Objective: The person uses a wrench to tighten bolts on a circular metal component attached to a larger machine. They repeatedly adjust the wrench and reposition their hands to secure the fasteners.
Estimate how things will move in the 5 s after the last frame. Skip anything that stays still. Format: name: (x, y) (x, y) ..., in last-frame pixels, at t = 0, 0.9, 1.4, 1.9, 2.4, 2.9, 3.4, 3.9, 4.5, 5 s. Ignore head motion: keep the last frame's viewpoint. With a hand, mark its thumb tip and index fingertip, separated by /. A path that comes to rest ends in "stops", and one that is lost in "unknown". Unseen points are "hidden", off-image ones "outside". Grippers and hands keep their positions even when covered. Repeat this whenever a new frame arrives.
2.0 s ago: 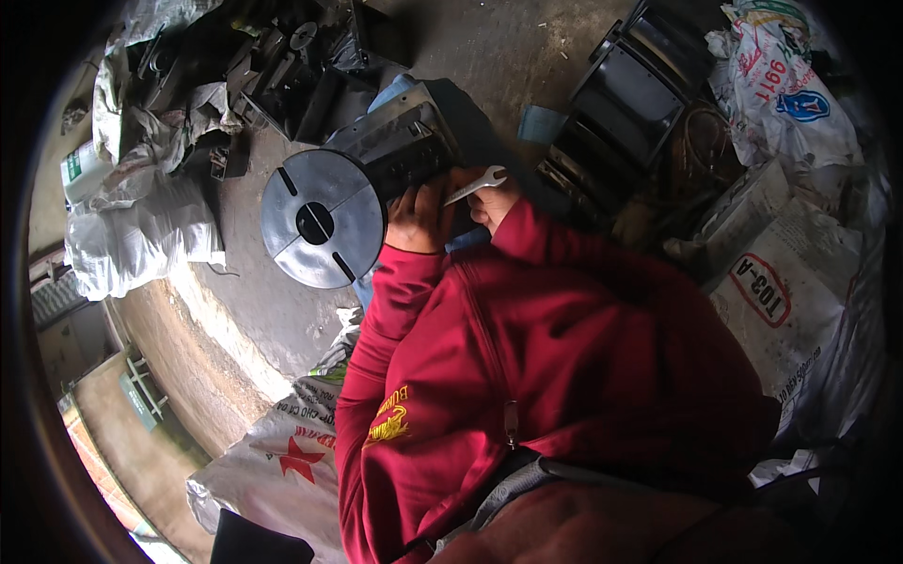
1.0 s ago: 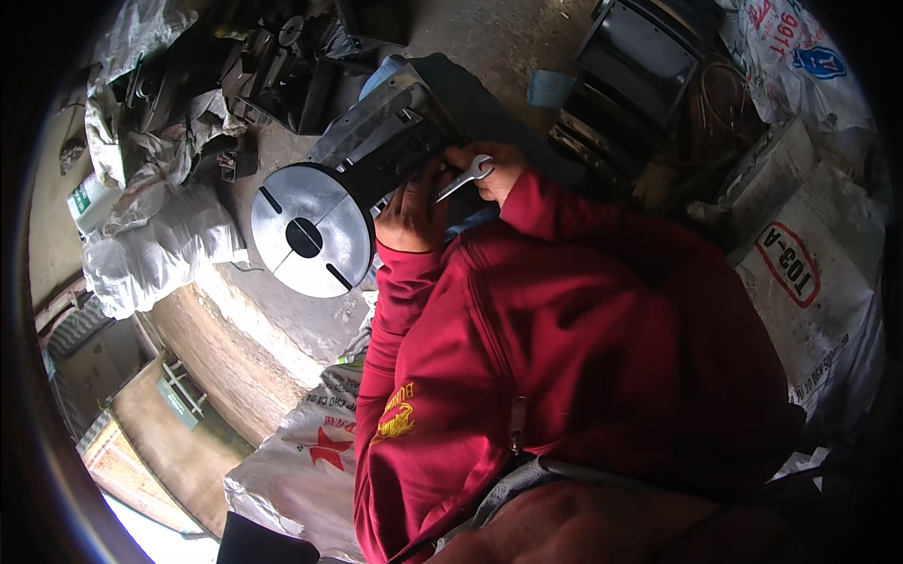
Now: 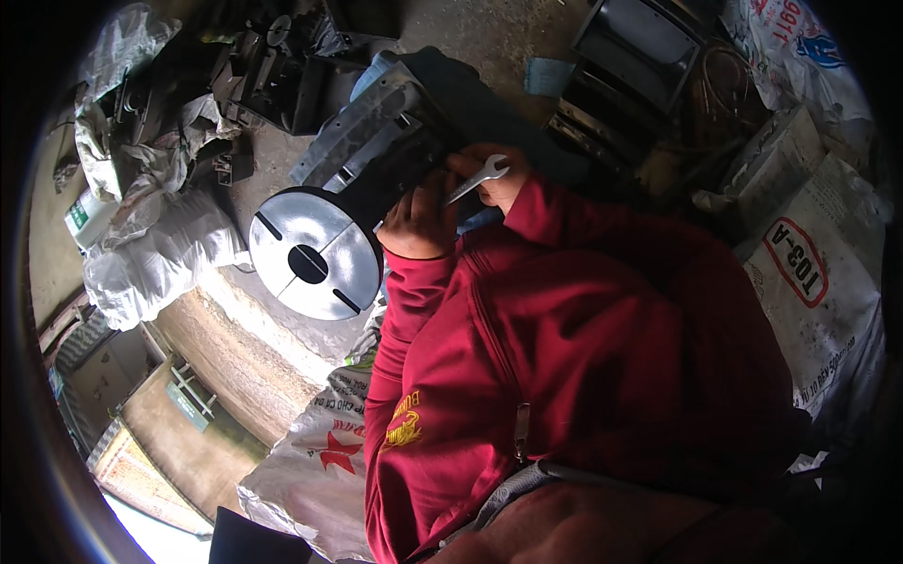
silver combination wrench: (466, 188) (464, 179) (452, 165) (425, 171) (441, 150) (415, 164) (412, 173) (409, 166) (431, 161) (446, 146)
black metal assembly with slotted round disc: (358, 197) (358, 200) (354, 183) (338, 182) (349, 173) (347, 169) (351, 168) stops
left hand: (449, 182)/(435, 170) (445, 179)/(435, 167) (441, 171)/(431, 156) (425, 177)/(410, 163) (429, 162)/(417, 156) (413, 177)/(398, 165) (413, 202)/(397, 172) (412, 196)/(396, 167) (428, 173)/(414, 156) (440, 160)/(424, 158)
right hand: (449, 159)/(452, 171) (455, 155)/(456, 167) (455, 147)/(452, 155) (432, 149)/(441, 155) (438, 139)/(439, 144) (436, 135)/(446, 141) (431, 137)/(443, 143) (434, 135)/(447, 143) (447, 129)/(462, 143) (453, 130)/(458, 145)

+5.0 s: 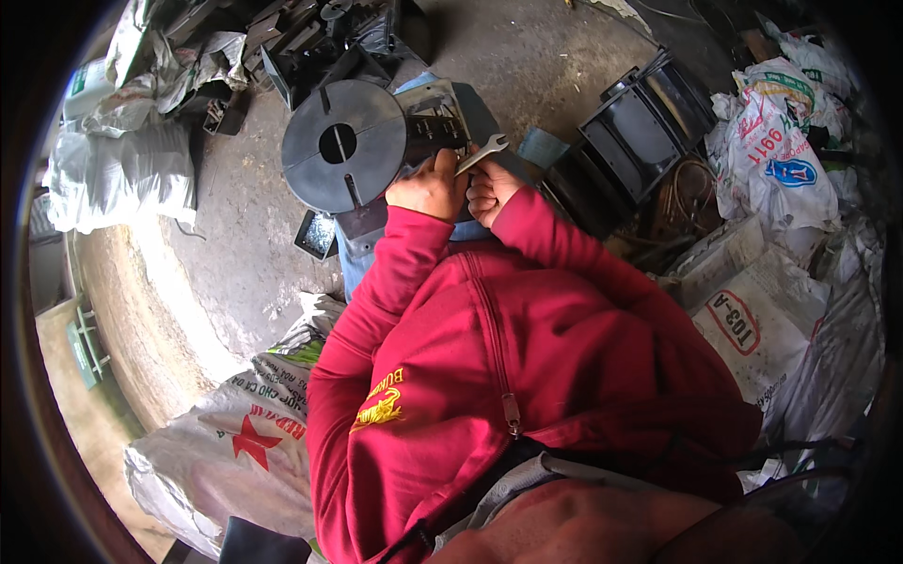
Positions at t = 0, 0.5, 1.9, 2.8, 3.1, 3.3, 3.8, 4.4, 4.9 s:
silver combination wrench: (471, 161) (471, 170) (487, 181) (487, 181) (482, 180) (487, 179) (491, 185) (481, 179) (486, 177)
black metal assembly with slotted round disc: (381, 145) (382, 158) (387, 160) (390, 162) (389, 160) (393, 161) stops
left hand: (461, 170)/(448, 164) (462, 177)/(452, 167) (471, 184)/(467, 168) (470, 181)/(467, 164) (471, 185)/(467, 162) (469, 183)/(465, 161) (472, 185)/(472, 162) (466, 183)/(461, 166) (468, 182)/(463, 166)
right hand: (476, 152)/(475, 167) (478, 161)/(480, 176) (481, 164)/(483, 183) (492, 163)/(493, 178) stops

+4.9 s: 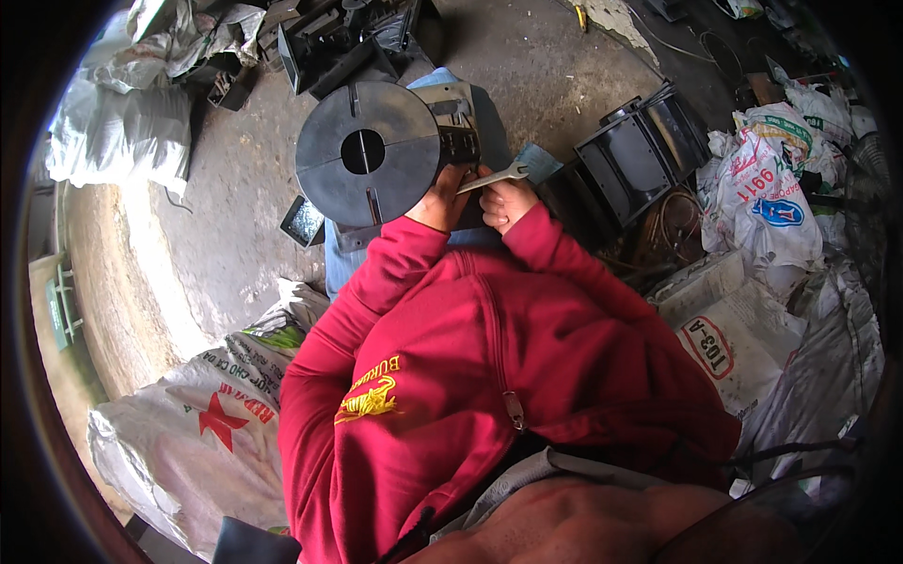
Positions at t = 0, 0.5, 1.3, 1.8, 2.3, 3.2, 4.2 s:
silver combination wrench: (483, 182) (483, 187) (478, 184) (473, 181) (472, 179) (438, 200) (478, 204)
black metal assembly with slotted round disc: (398, 155) (397, 157) (384, 155) (379, 157) (379, 156) (378, 142) (384, 136)
left hand: (465, 184)/(462, 168) (465, 183)/(467, 168) (468, 183)/(467, 169) (460, 186)/(462, 170) (460, 186)/(461, 169) (435, 211)/(447, 221) (478, 196)/(491, 213)
right hand: (485, 171)/(491, 183) (491, 168)/(487, 174) (484, 169)/(478, 171) (477, 166)/(483, 179) (467, 163)/(485, 186) (458, 151)/(464, 168) (464, 145)/(487, 173)

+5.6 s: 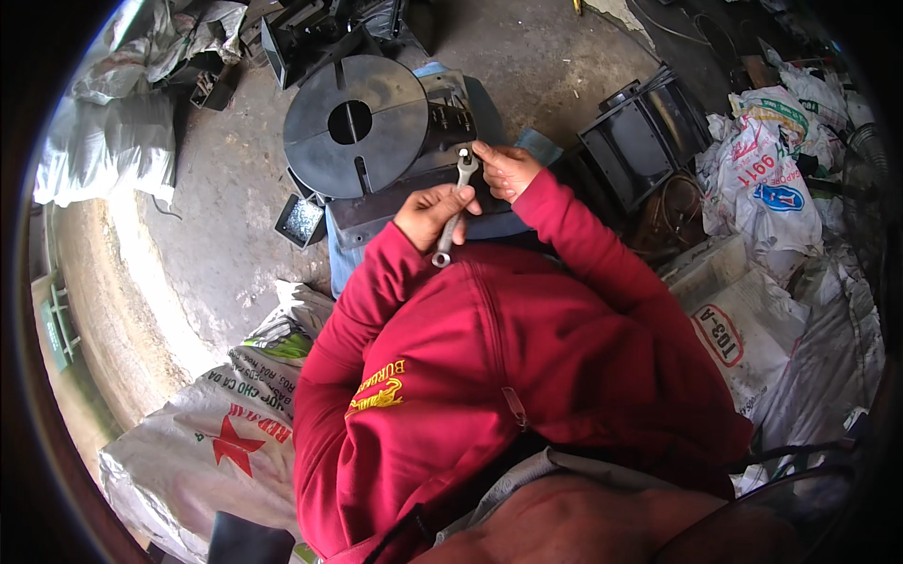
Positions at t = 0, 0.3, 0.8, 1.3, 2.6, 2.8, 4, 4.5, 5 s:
silver combination wrench: (454, 209) (470, 200) (496, 184) (423, 204) (437, 196) (456, 204) (436, 196) stops
black metal assembly with slotted round disc: (389, 138) (390, 132) (383, 133) (381, 133) (382, 135) (378, 137) (369, 138) stops
left hand: (466, 189)/(474, 210) (472, 179)/(481, 201) (488, 165)/(510, 183) (435, 182)/(437, 208) (451, 175)/(457, 200) (459, 182)/(468, 205) (446, 173)/(450, 206) stops

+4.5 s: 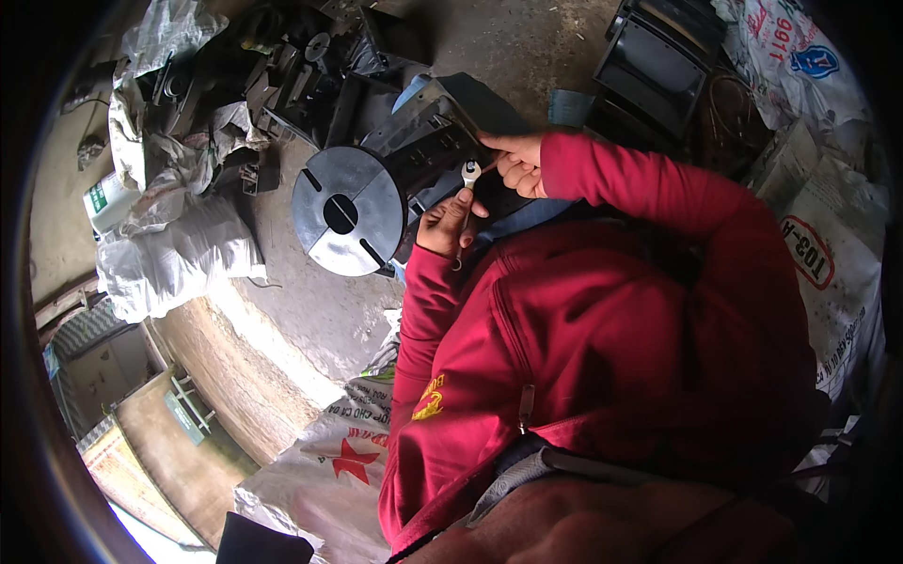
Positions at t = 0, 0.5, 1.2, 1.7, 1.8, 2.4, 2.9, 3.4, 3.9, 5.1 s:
silver combination wrench: (466, 213) (468, 212) (460, 219) (484, 218) (486, 218) (497, 204) (511, 192) (509, 184) (477, 208) (504, 201)
left hand: (462, 189)/(481, 215) (462, 191)/(482, 215) (454, 203)/(475, 217) (484, 211)/(499, 220) (485, 210)/(500, 219) (491, 190)/(506, 201) (498, 175)/(519, 186) (495, 171)/(516, 179) (476, 193)/(488, 203) (492, 184)/(510, 195)
right hand: (479, 136)/(505, 157) (481, 146)/(500, 164) (489, 174)/(444, 130) (487, 171)/(437, 108) (488, 171)/(434, 108) (487, 158)/(428, 108) (490, 151)/(431, 112) (488, 159)/(430, 113) (482, 165)/(428, 112) (480, 167)/(428, 114)

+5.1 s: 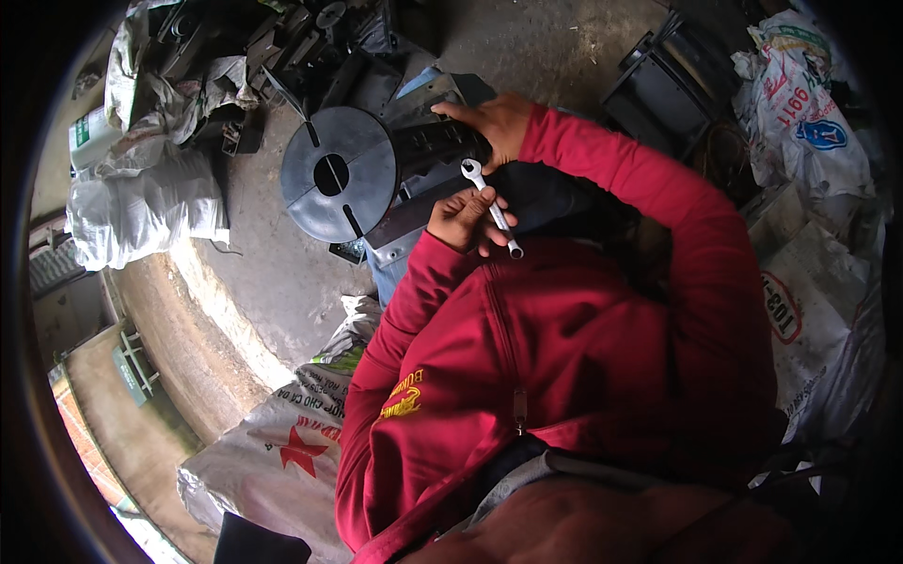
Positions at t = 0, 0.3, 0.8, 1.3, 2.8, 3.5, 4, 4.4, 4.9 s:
silver combination wrench: (492, 209) (502, 200) (459, 211) (499, 204) (445, 243) (463, 237) (419, 235) (415, 226) (396, 222)
left hand: (484, 189)/(500, 204) (493, 181)/(510, 194) (457, 189)/(469, 201) (488, 184)/(504, 197) (447, 246)/(442, 221) (465, 237)/(457, 225) (426, 233)/(416, 219) (431, 227)/(420, 220) (402, 212)/(384, 199)
right hand: (474, 170)/(435, 106) (473, 166)/(435, 107) (478, 170)/(435, 107) (476, 165)/(437, 106) (446, 184)/(417, 213) (448, 187)/(420, 208) (434, 209)/(427, 214) (425, 217)/(426, 213) (432, 189)/(430, 178)

